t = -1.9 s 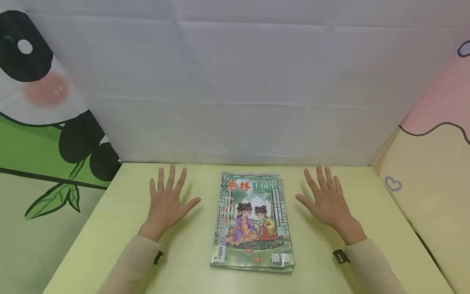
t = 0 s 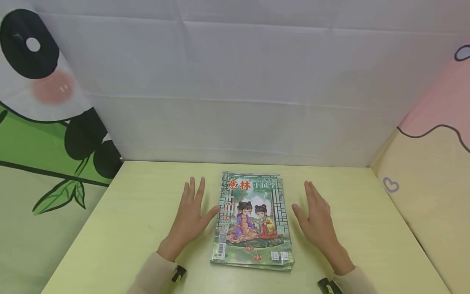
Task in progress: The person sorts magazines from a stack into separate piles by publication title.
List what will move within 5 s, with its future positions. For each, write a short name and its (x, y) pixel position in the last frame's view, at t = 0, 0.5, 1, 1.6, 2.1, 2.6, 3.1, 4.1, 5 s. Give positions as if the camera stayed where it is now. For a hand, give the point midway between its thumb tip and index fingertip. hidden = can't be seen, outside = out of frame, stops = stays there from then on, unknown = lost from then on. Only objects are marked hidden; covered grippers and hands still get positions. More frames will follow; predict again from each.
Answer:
green Yilin magazine with two girls on the cover: (252, 217) (252, 217) (251, 217) (251, 217) (252, 216) (252, 217) (254, 217) (291, 213) (311, 216)
left hand: (205, 192) (212, 206) (215, 213) (213, 213) (214, 213) (214, 212) (215, 212) (253, 213) (275, 218)
right hand: (293, 193) (281, 205) (275, 214) (275, 214) (275, 213) (275, 209) (277, 209) (315, 207) (334, 213)

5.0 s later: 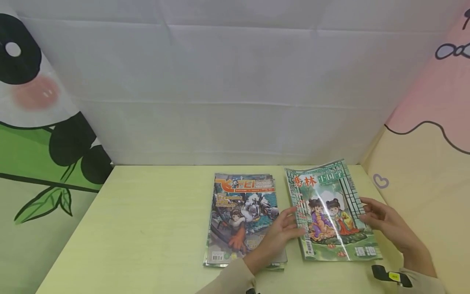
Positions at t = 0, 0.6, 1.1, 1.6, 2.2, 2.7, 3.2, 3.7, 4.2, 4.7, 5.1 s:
left hand: (293, 216) (294, 216) (297, 217) (297, 217) (284, 213) (250, 204) (214, 201) (202, 200) (204, 204) (208, 211) (208, 212)
right hand: (349, 207) (350, 212) (349, 216) (349, 215) (346, 207) (327, 201) (308, 201) (291, 203) (279, 210) (274, 216) (271, 220)

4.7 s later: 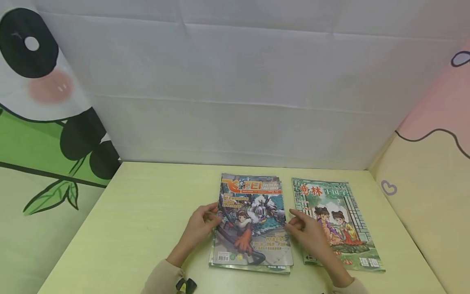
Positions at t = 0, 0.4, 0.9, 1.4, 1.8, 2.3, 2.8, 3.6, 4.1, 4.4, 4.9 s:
gray FEI magazine with orange title: (252, 217) (252, 217) (252, 217) (252, 217) (252, 218) (249, 214) (218, 204) (182, 201) (168, 205) (164, 211) (165, 214)
left hand: (214, 210) (214, 211) (215, 211) (215, 210) (215, 211) (211, 208) (182, 197) (146, 194) (131, 197) (125, 199) (128, 203)
right hand: (280, 218) (277, 223) (276, 223) (276, 223) (276, 221) (273, 216) (243, 206) (207, 201) (192, 206) (188, 211) (187, 213)

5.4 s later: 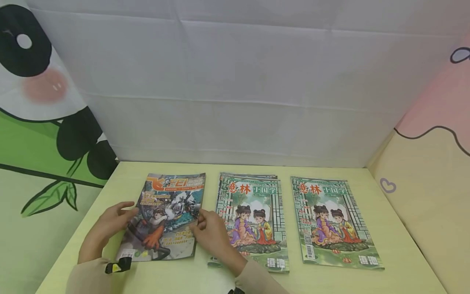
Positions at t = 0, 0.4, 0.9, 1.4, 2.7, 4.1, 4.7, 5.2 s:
left hand: (129, 205) (132, 203) (134, 201) (135, 202) (169, 189) (205, 200) (212, 210) (213, 211)
right hand: (189, 217) (189, 219) (189, 220) (190, 221) (231, 204) (275, 198) (275, 205) (274, 213)

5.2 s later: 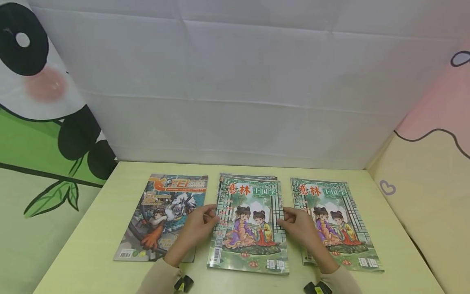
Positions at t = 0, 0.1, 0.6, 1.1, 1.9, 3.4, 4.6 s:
green Yilin magazine with two girls on the cover: (248, 222) (248, 222) (249, 222) (249, 222) (268, 219) (335, 223) (337, 226)
left hand: (212, 212) (213, 212) (213, 212) (213, 213) (228, 209) (297, 216) (307, 221)
right hand: (274, 214) (273, 215) (273, 214) (272, 212) (291, 209) (358, 211) (357, 216)

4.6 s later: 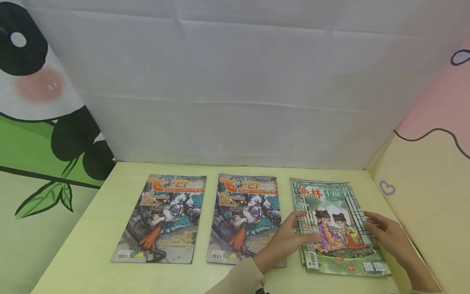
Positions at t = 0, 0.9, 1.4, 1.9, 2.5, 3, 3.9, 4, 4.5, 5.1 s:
left hand: (306, 222) (301, 220) (270, 209) (233, 203) (210, 195) (208, 200) (211, 207) stops
right hand: (356, 216) (354, 216) (341, 210) (320, 207) (296, 208) (282, 209) (273, 221) stops

